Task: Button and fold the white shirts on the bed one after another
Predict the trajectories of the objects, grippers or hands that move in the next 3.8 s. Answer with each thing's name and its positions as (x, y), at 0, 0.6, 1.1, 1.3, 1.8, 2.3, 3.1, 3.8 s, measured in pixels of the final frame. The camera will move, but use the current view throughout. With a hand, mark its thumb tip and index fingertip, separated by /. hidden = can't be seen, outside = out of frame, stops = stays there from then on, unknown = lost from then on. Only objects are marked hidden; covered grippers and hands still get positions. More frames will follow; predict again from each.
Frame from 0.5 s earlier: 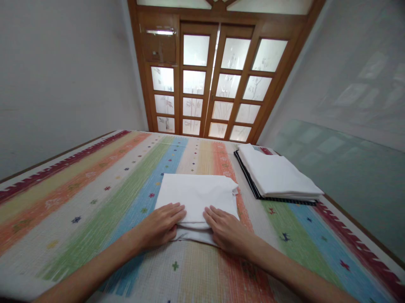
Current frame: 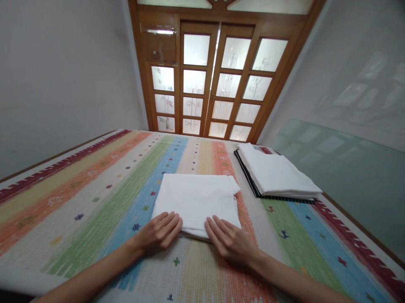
folded white shirt: (197, 206) (197, 208) (197, 208) (197, 208) (197, 206) (197, 206) (205, 203) (207, 204)
left hand: (176, 231)/(184, 224) (193, 205)/(187, 206) (195, 203)/(191, 182) (186, 231)/(194, 199) (189, 217)/(195, 219) (175, 180)/(180, 179) (180, 209)/(186, 193) (171, 187)/(171, 186)
right hand: (215, 235)/(206, 224) (209, 189)/(204, 187) (202, 195)/(207, 178) (211, 190)/(218, 177) (205, 217)/(200, 199) (227, 231)/(209, 222) (206, 229)/(198, 210) (238, 200)/(242, 189)

